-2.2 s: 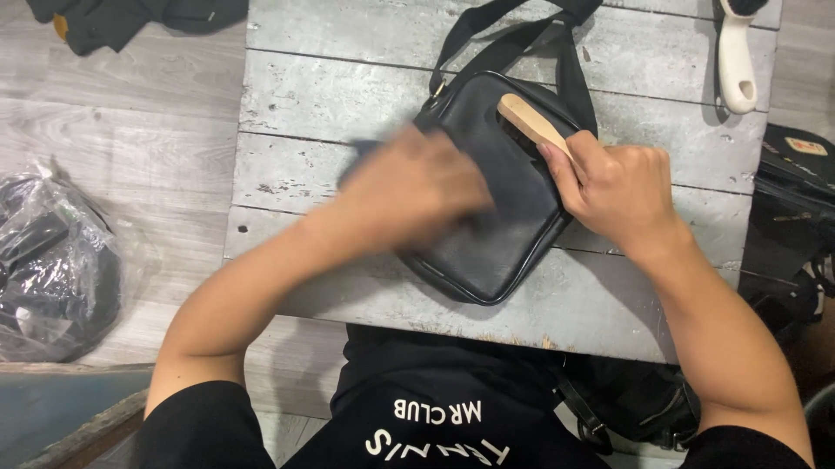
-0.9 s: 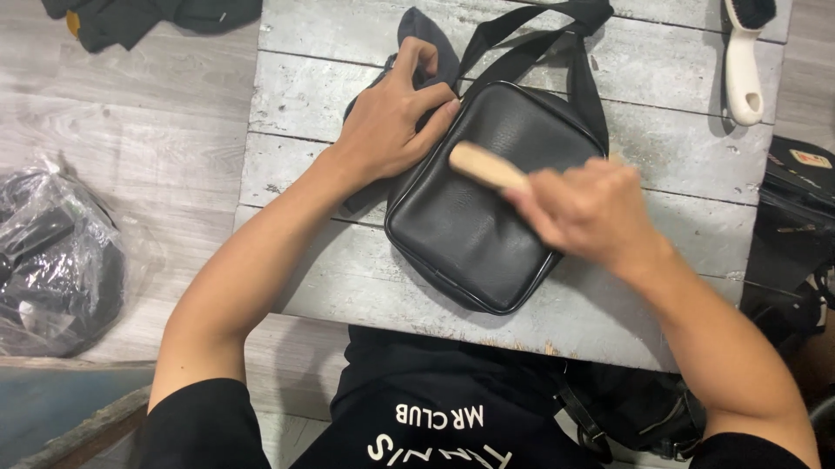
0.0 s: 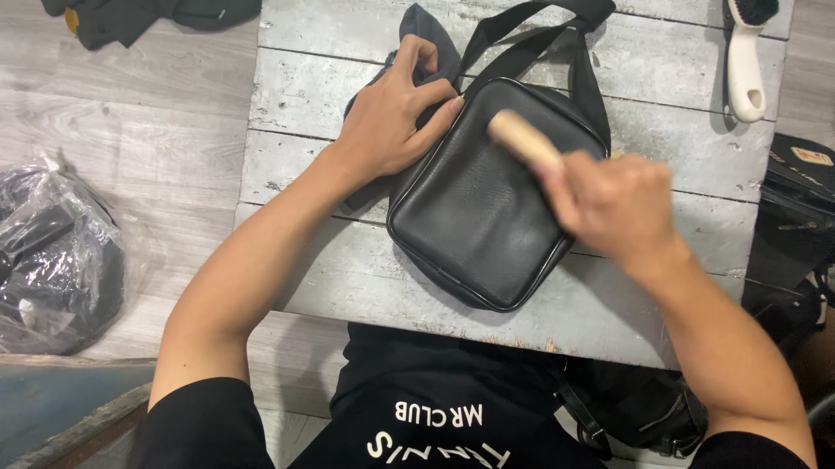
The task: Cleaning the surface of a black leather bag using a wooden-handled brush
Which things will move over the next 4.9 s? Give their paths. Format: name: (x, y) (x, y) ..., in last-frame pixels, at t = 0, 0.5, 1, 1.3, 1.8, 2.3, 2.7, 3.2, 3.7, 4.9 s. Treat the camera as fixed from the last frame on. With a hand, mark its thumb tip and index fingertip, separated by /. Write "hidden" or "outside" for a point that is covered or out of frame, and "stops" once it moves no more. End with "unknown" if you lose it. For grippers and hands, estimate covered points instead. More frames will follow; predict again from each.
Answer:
wooden-handled brush: (538, 151) (521, 185) (487, 239) (484, 248) (485, 257) (507, 258) (512, 224) (533, 189) (508, 199) (531, 165)
right hand: (539, 169)/(577, 197) (518, 209)/(559, 226) (496, 256)/(537, 269) (492, 267)/(531, 282) (503, 274)/(538, 284) (523, 270)/(562, 280) (528, 240)/(569, 258) (544, 207)/(582, 224) (519, 220)/(559, 242) (540, 186)/(579, 210)

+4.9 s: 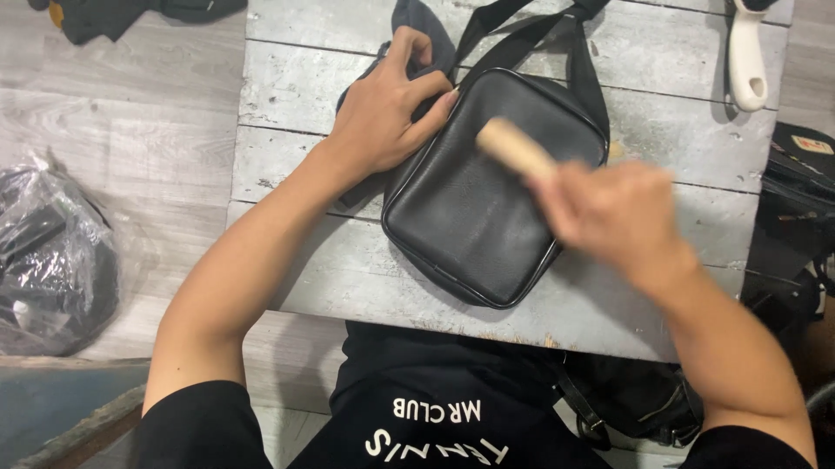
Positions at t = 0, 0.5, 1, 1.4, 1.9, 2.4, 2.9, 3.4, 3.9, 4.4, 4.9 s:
wooden-handled brush: (530, 159) (535, 136) (504, 178) (535, 152) (490, 225) (489, 245) (479, 252) (512, 213) (541, 146) (539, 126) (538, 136)
right hand: (539, 180)/(578, 205) (534, 158)/(566, 189) (511, 199)/(550, 219) (535, 182)/(572, 205) (501, 235)/(546, 257) (496, 259)/(535, 276) (492, 269)/(533, 281) (526, 227)/(569, 247) (547, 159)/(581, 186) (549, 147)/(547, 111) (549, 157)/(544, 125)

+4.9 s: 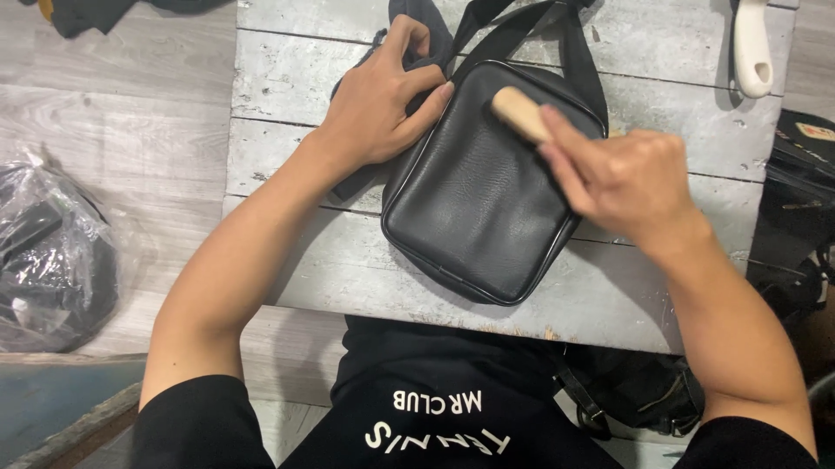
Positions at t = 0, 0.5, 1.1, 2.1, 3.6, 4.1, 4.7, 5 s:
wooden-handled brush: (536, 126) (532, 145) (536, 139) (737, 176) (526, 157) (525, 155) (523, 155) (517, 158)
right hand: (548, 148)/(542, 114) (541, 158)/(577, 178) (543, 158)/(577, 152) (609, 145)/(735, 37) (524, 168)/(560, 156) (522, 165)/(542, 150) (521, 163)/(534, 147) (526, 164)/(523, 147)

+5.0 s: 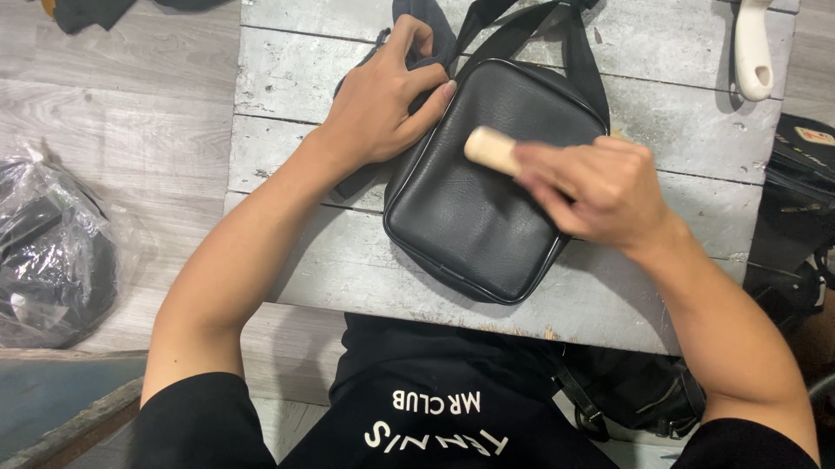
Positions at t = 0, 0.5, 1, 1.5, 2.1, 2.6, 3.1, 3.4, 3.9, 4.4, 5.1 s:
wooden-handled brush: (518, 160) (508, 189) (522, 155) (570, 85) (561, 88) (550, 119) (552, 113) (483, 227) (489, 208) (512, 168) (493, 192)
dark blue-gray cloth: (423, 55) (423, 55) (416, 46) (483, 105) (453, 114) (427, 72) (422, 79) (427, 75) (427, 75) (432, 69) (433, 68)
left hand: (451, 88)/(433, 92) (452, 88)/(434, 93) (442, 75)/(438, 61) (469, 157)/(495, 137) (454, 149)/(482, 122) (441, 81)/(441, 54) (441, 83)/(438, 61) (442, 81)/(438, 66) (441, 82)/(441, 60) (443, 79)/(442, 56) (445, 79)/(445, 53)
right hand: (527, 167)/(524, 150) (527, 185)/(509, 167) (531, 174)/(518, 143) (580, 99)/(584, 64) (571, 108)/(573, 70) (548, 143)/(539, 107) (555, 141)/(548, 103) (499, 227)/(476, 198) (508, 211)/(487, 183) (532, 176)/(514, 141) (506, 199)/(508, 171)

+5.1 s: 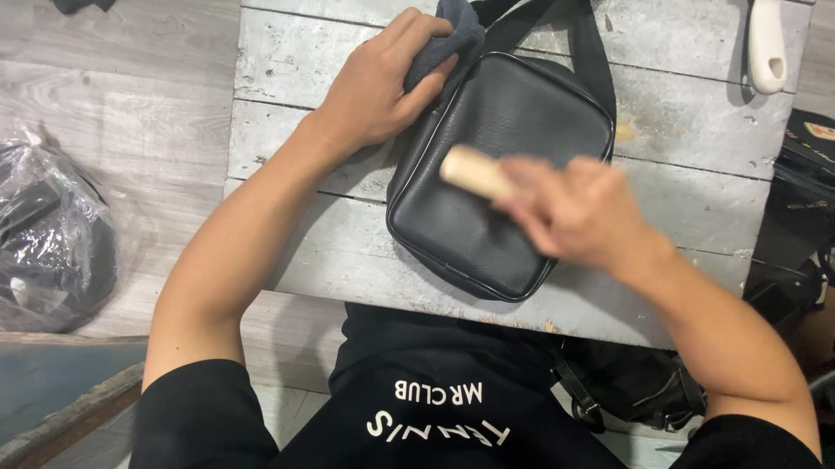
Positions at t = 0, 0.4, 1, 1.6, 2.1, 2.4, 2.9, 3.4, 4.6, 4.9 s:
wooden-handled brush: (496, 182) (500, 174) (531, 103) (474, 229) (549, 98) (552, 98) (553, 96) (569, 71) (465, 216) (519, 137)
dark blue-gray cloth: (437, 52) (437, 50) (437, 47) (435, 49) (430, 192) (433, 83) (369, 54) (389, 38) (407, 9) (409, 11)
black leather bag with strap: (500, 176) (498, 178) (496, 176) (496, 174) (495, 172) (496, 176) (494, 175) (483, 159) (460, 127) (461, 129)
left hand: (449, 64)/(449, 37) (448, 65)/(451, 39) (448, 66)/(449, 37) (447, 64)/(447, 38) (498, 236)/(487, 237) (476, 121)/(472, 124) (414, 64)/(438, 45) (466, 86)/(439, 68) (451, 23)/(444, 23) (452, 24)/(445, 26)
right hand: (509, 190)/(512, 161) (510, 178)/(520, 148) (532, 129)/(532, 91) (497, 227)/(480, 196) (564, 115)/(562, 90) (564, 116)/(562, 92) (567, 113)/(567, 87) (579, 99)/(585, 63) (505, 221)/(481, 211) (535, 169)/(511, 143)

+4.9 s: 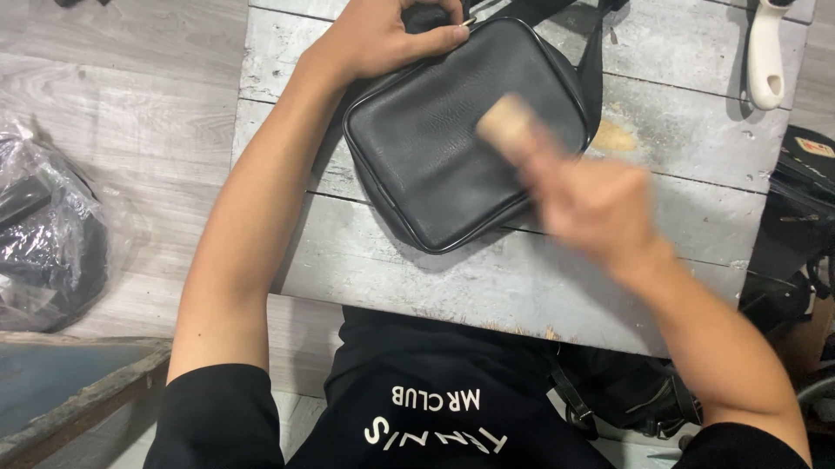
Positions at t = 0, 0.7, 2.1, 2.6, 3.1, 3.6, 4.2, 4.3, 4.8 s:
wooden-handled brush: (526, 146) (494, 183) (539, 140) (536, 139) (525, 155) (538, 132) (473, 225) (495, 194) (523, 149)
dark blue-gray cloth: (421, 17) (429, 24) (430, 19) (427, 19) (427, 19) (429, 19) (455, 33) stops
black leather bag with strap: (467, 135) (466, 142) (469, 141) (466, 141) (467, 143) (467, 143) (499, 152) stops
left hand: (464, 31)/(457, 34) (463, 41)/(443, 39) (466, 35)/(448, 33) (462, 36)/(446, 34) (463, 36)/(445, 32) (463, 37)/(447, 31) (488, 34)/(470, 41) stops
right hand: (540, 178)/(518, 152) (511, 198)/(499, 166) (543, 167)/(529, 138) (539, 167)/(525, 130) (537, 181)/(514, 149) (544, 163)/(522, 127) (504, 231)/(478, 208) (514, 201)/(501, 166) (532, 174)/(521, 140)

